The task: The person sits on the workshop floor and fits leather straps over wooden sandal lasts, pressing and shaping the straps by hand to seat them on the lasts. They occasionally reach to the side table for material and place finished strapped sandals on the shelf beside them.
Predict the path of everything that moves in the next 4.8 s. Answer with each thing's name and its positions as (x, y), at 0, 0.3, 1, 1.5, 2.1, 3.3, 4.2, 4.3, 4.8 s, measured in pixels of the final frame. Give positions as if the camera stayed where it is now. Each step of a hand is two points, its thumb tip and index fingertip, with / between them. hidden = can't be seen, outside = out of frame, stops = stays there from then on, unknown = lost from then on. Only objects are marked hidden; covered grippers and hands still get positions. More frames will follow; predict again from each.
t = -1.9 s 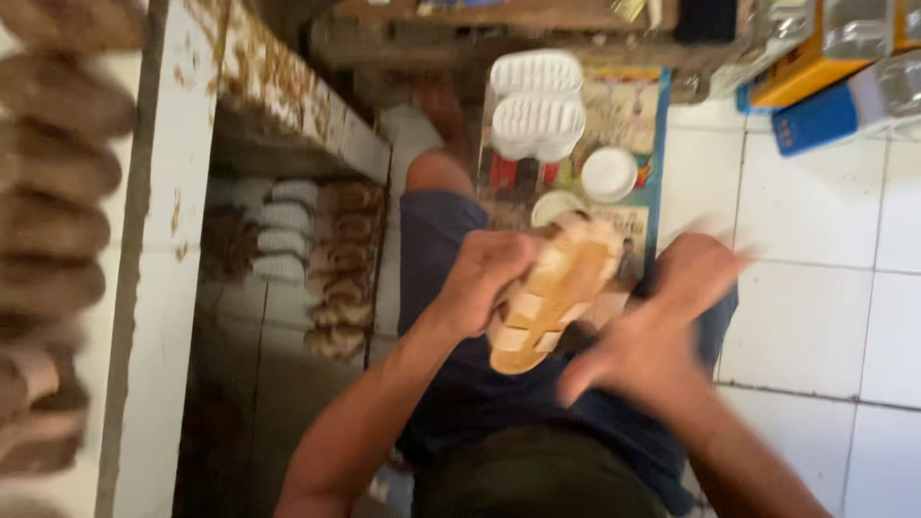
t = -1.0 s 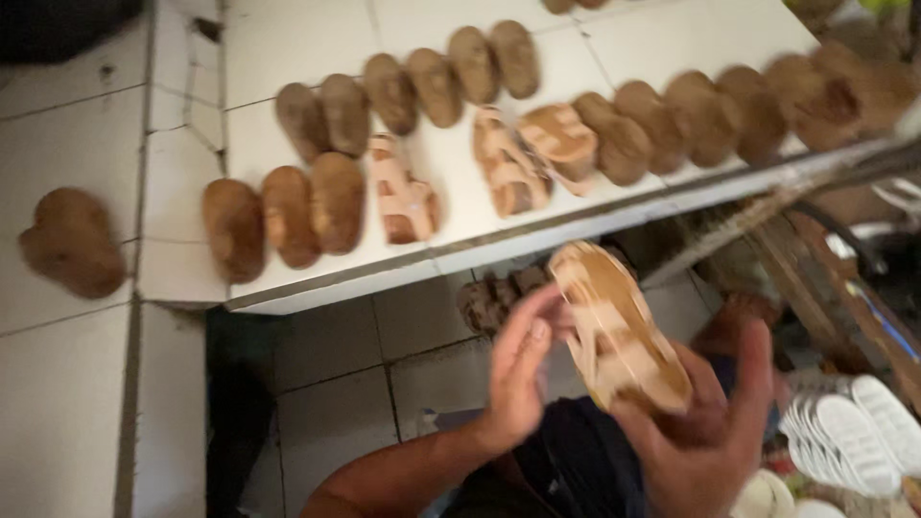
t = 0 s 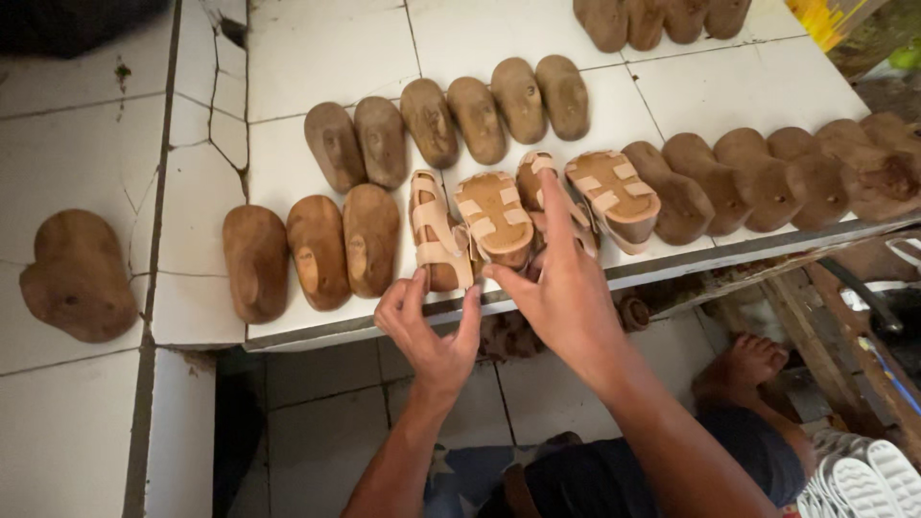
beige strapped sandal on wooden last: hidden hidden hidden (537, 327) (528, 314) outside outside outside outside
left hand: (476, 292)/(421, 271) (472, 299)/(412, 279) (621, 406)/(628, 393) (573, 328)/(576, 328) (535, 293)/(540, 291) outside outside outside outside
right hand: (494, 270)/(556, 167) (484, 273)/(556, 164) (696, 463)/(753, 440) outside outside outside outside outside outside

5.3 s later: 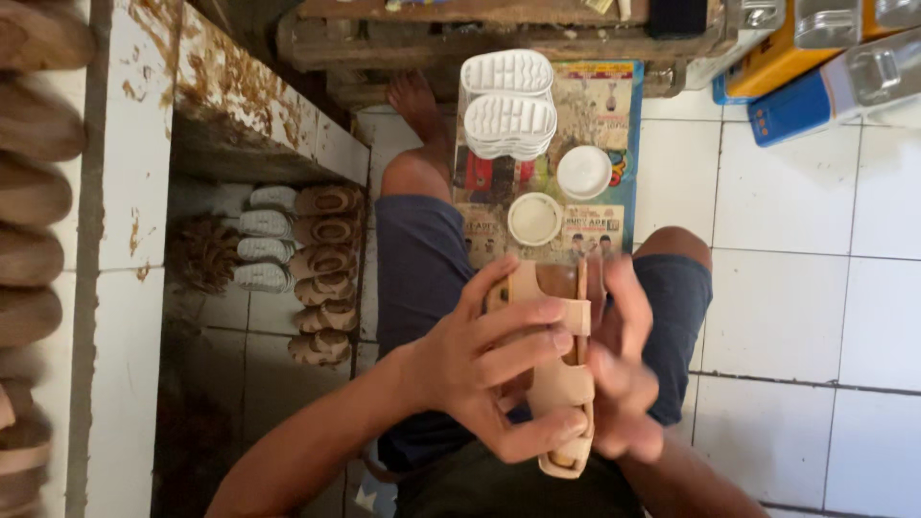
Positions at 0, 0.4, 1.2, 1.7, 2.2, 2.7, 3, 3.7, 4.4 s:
beige strapped sandal on wooden last: (553, 366) (553, 349) (556, 355) (558, 340) (552, 326) (499, 288) (473, 295) (553, 306) (565, 318)
left hand: (550, 366)/(576, 428) (562, 374)/(573, 401) (569, 369)/(577, 399) (568, 370)/(570, 377) (566, 358)/(566, 353) (516, 317)/(495, 283) (493, 317)/(462, 282) (556, 321)/(552, 286) (555, 336)/(564, 263)
right hand: (647, 436)/(605, 362) (581, 365)/(564, 293) (648, 434)/(592, 334) (628, 363)/(578, 296) (670, 480)/(615, 373) (534, 264)/(546, 230) (534, 239)/(537, 211) (585, 318)/(571, 268) (632, 388)/(601, 313)

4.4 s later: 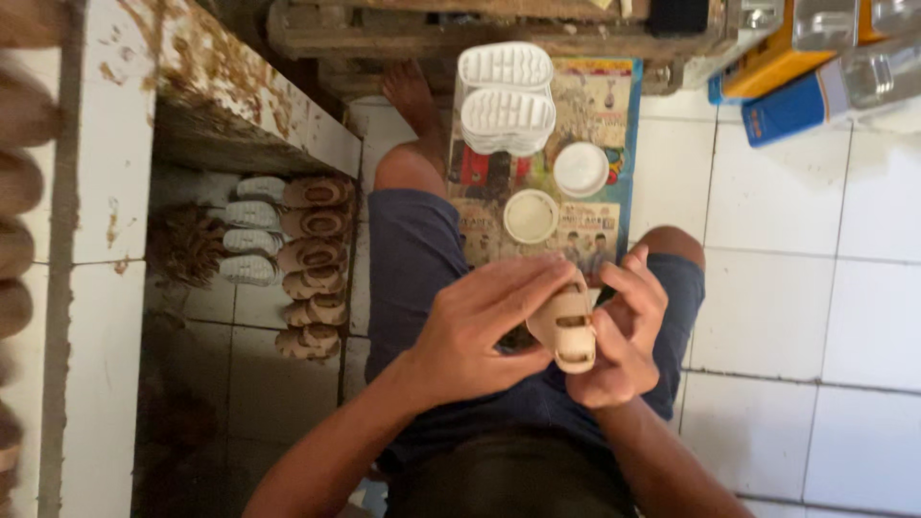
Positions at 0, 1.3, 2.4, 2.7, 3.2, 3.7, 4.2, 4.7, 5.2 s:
beige strapped sandal on wooden last: (564, 319) (560, 346) (542, 337) (555, 344) (564, 346) (561, 321) (555, 310) (549, 301) (552, 311)
left hand: (553, 337)/(565, 264) (566, 365)/(579, 290) (556, 344)/(557, 260) (572, 361)/(562, 264) (578, 337)/(581, 270) (574, 300)/(577, 252) (560, 279)/(571, 259) (551, 269)/(564, 256) (554, 267)/(577, 270)
right hand: (630, 392)/(601, 315) (624, 357)/(598, 285) (603, 342)/(582, 268) (630, 359)/(602, 280) (641, 379)/(609, 291) (636, 411)/(598, 327) (615, 380)/(584, 314) (625, 416)/(579, 337) (617, 437)/(579, 342)

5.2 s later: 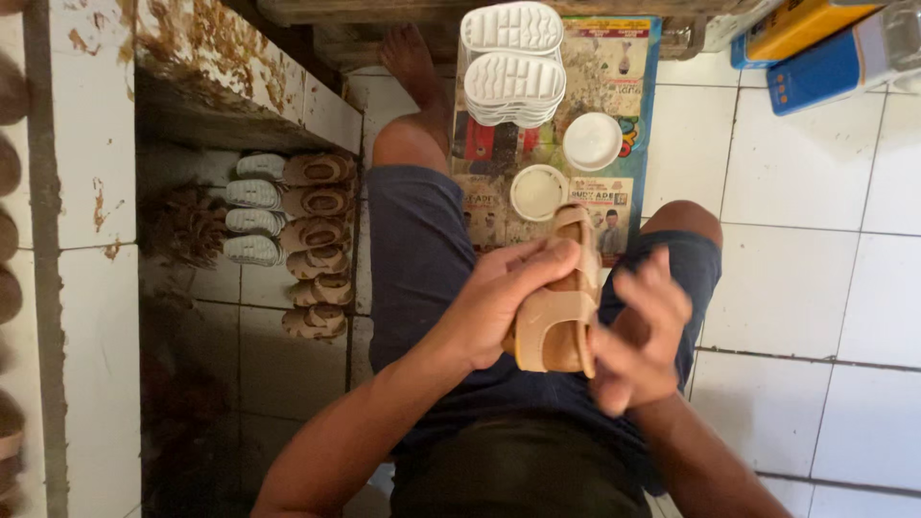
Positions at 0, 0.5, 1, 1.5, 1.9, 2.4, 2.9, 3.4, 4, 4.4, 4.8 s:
beige strapped sandal on wooden last: (560, 295) (573, 306) (568, 293) (573, 304) (574, 315) (580, 350) (594, 352) (603, 342) (618, 345) (611, 345) (484, 265)
left hand: (563, 249)/(587, 251) (567, 258)/(601, 277) (560, 247)/(596, 254) (591, 306)/(576, 214) (590, 312)/(576, 227) (599, 359)/(594, 258) (607, 400)/(606, 257) (607, 408)/(611, 270) (602, 385)/(635, 306) (597, 351)/(622, 340) (478, 292)/(489, 234)
right hand: (626, 426)/(588, 328) (628, 455)/(585, 350) (620, 448)/(593, 344) (664, 444)/(609, 328) (664, 434)/(615, 319) (671, 433)/(642, 329) (692, 440)/(642, 325) (700, 434)/(657, 329) (718, 443)/(669, 337) (746, 431)/(658, 332) (571, 234)/(561, 222)

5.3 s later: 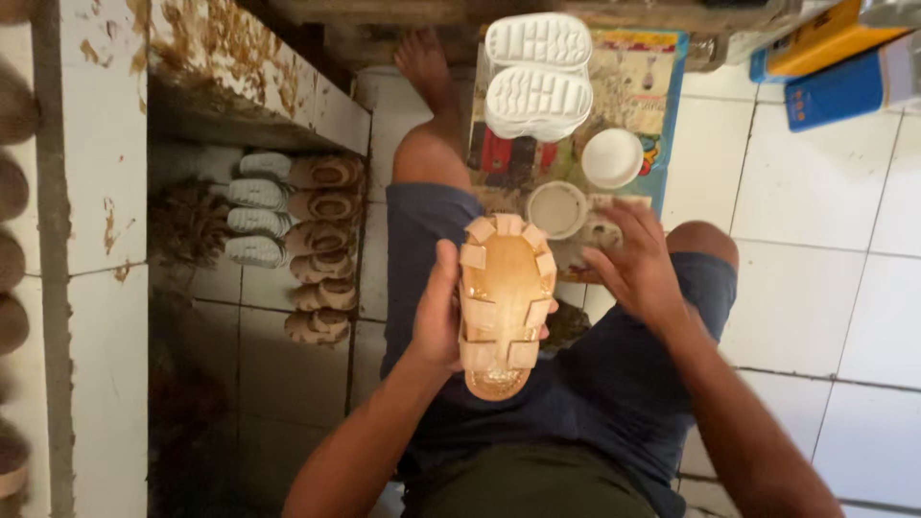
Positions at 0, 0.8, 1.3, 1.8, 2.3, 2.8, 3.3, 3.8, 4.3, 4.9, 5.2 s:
beige strapped sandal on wooden last: (504, 302) (565, 295) (575, 318) (538, 278) (584, 364) (591, 371) (528, 329) (464, 265) (306, 365) outside outside
left hand: (440, 242)/(532, 243) (536, 240)/(565, 270) (545, 246)/(572, 280) (479, 232)/(547, 235) (579, 380)/(603, 385) (588, 400)/(618, 403) (467, 269)/(549, 269) (394, 227)/(458, 195) (256, 324)/(294, 250) outside outside
right hand: (576, 258)/(584, 245) (558, 442)/(569, 322) (559, 409)/(592, 281) (604, 462)/(575, 346) (691, 487)/(646, 393) (703, 463)/(645, 358) (681, 427)/(621, 311) (533, 450)/(519, 343) (386, 422)/(331, 272) outside outside

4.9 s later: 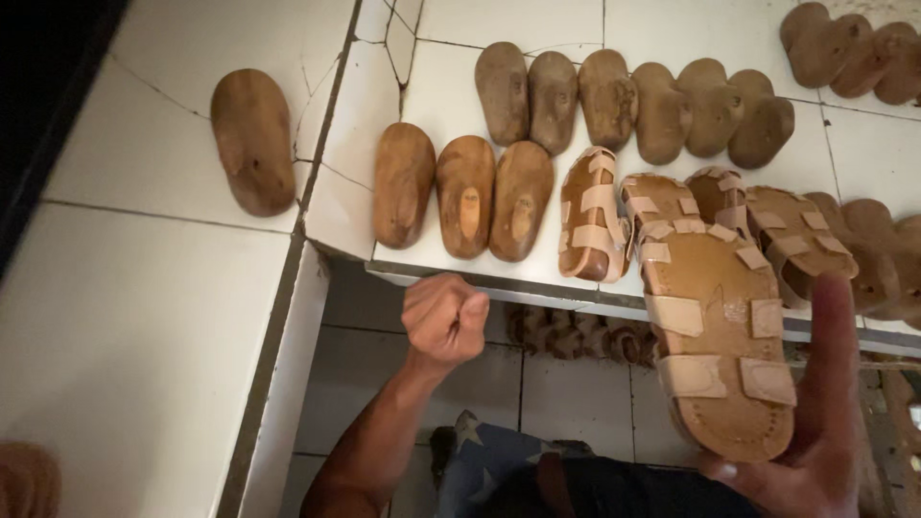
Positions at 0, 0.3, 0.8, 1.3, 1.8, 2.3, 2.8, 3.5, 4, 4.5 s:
beige strapped sandal on wooden last: (715, 338) (770, 326) (898, 332) outside outside outside outside hidden hidden hidden
beige strapped sandal on wooden last: hidden hidden hidden hidden hidden hidden hidden (621, 327) (643, 340) outside
left hand: (480, 289)/(461, 318) (473, 280)/(458, 312) (633, 369)/(610, 371) (716, 387)/(694, 384) (699, 343)/(683, 347) (645, 377)/(618, 375) (671, 365)/(660, 356) (632, 317)/(607, 284) (637, 322)/(627, 311) outside/(870, 505)
right hand: (682, 425)/(842, 295) (688, 416)/(910, 307) (739, 365)/outside (857, 488)/outside outside outside outside outside outside outside

